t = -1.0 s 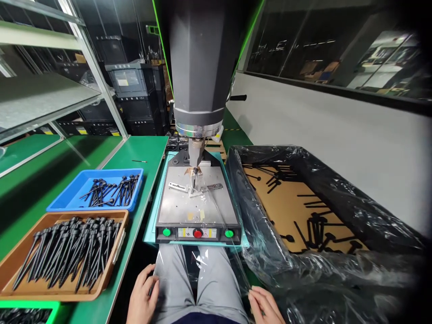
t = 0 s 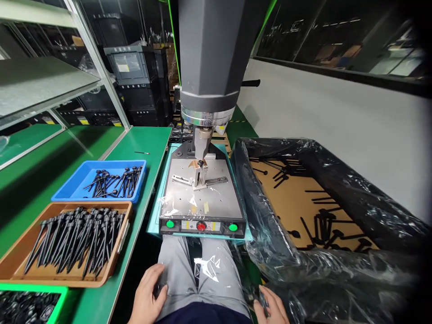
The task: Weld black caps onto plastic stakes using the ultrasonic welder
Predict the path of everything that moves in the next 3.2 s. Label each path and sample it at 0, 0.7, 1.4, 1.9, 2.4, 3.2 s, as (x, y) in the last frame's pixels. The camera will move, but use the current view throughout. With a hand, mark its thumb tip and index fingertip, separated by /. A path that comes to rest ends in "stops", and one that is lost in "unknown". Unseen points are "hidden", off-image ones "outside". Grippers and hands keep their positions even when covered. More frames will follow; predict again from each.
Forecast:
clear plastic film sheet: (204, 257) (185, 266) stops
black plastic stake with cap: (200, 171) (199, 170) (201, 193) (194, 222) (154, 251) hidden
left hand: (165, 284)/(166, 269) (173, 272)/(175, 261) (178, 251)/(181, 243) (186, 237)/(191, 228) (147, 268)/(152, 257) (82, 249)/(84, 244)

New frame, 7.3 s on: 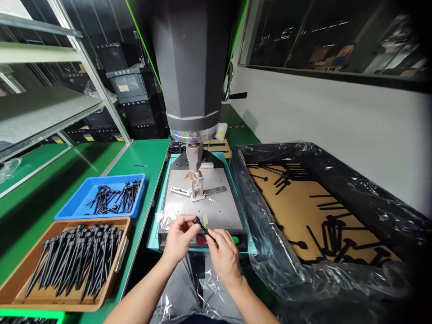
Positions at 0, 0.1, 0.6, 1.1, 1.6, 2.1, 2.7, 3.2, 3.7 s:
clear plastic film sheet: (192, 274) (192, 274) (192, 274) (192, 274) (192, 274) (200, 254) (199, 256) (199, 254) (195, 218)
black plastic stake: (206, 231) (207, 226) (198, 186) stops
small black cap: (196, 221) (197, 213) (193, 177) stops
left hand: (198, 224)/(196, 219) (198, 216)/(195, 212) (195, 181)/(193, 177) (195, 175)/(195, 175) (197, 177)/(197, 177) (164, 193)/(163, 190) (161, 213)/(157, 214) (159, 215)/(156, 208) (156, 201)/(153, 193)
right hand: (210, 236)/(205, 230) (210, 229)/(207, 223) (227, 247)/(226, 236) (234, 261)/(233, 247) (234, 263)/(234, 247) (228, 222)/(229, 211) (215, 202)/(214, 204) (216, 198)/(219, 198) (218, 185)/(224, 180)

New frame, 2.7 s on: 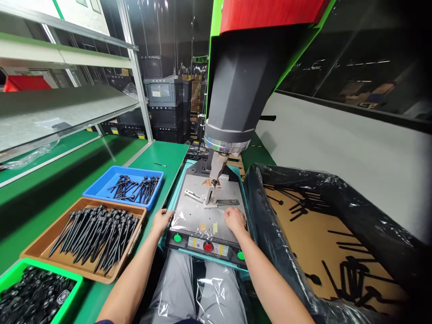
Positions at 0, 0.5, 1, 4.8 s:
clear plastic film sheet: (201, 263) (201, 261) (205, 223) (221, 200)
left hand: (174, 211)/(169, 211) (173, 212)/(169, 205) (174, 197)/(172, 190) (214, 188)/(214, 181)
right hand: (227, 213)/(225, 215) (230, 208)/(232, 210) (235, 195)/(242, 192) unknown

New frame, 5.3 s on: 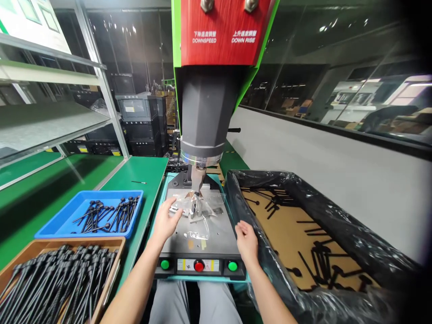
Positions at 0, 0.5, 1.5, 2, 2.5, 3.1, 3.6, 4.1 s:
clear plastic film sheet: (199, 216) (199, 216) (199, 216) (199, 216) (196, 217) (197, 240) (202, 270) (204, 298)
left hand: (180, 210)/(177, 200) (163, 261)/(155, 250) (161, 261)/(155, 251) (181, 235)/(182, 237) (166, 234)/(164, 235) (163, 284)/(158, 282) outside outside
right hand: (238, 225)/(239, 222) (234, 265)/(242, 255) (235, 265)/(242, 254) (208, 240)/(204, 242) (222, 238)/(221, 241) (245, 279)/(247, 275) outside outside

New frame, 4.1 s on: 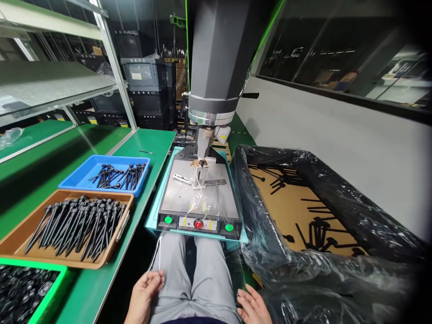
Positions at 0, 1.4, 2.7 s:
clear plastic film sheet: (200, 243) (192, 254) (192, 254)
left hand: (159, 275)/(158, 275) (147, 267)/(140, 262) (162, 259)/(163, 255)

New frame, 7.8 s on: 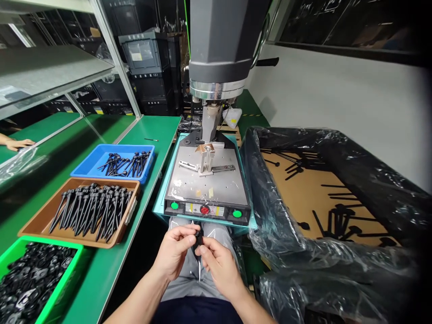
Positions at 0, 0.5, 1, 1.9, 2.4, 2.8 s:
black plastic stake: (200, 246) (200, 247) (205, 262) (215, 217) (208, 176) (208, 160)
small black cap: (198, 233) (198, 233) (194, 235) (209, 207) (204, 164) (207, 147)
left hand: (195, 239)/(192, 233) (194, 235)/(192, 232) (191, 233)/(190, 231) (212, 218)/(210, 206) (206, 166)/(205, 162) (205, 149)/(206, 146)
right hand: (201, 246)/(195, 244) (199, 243)/(196, 250) (197, 243)/(195, 253) (211, 215)/(209, 211) (223, 210)/(223, 201) (221, 236)/(218, 228)

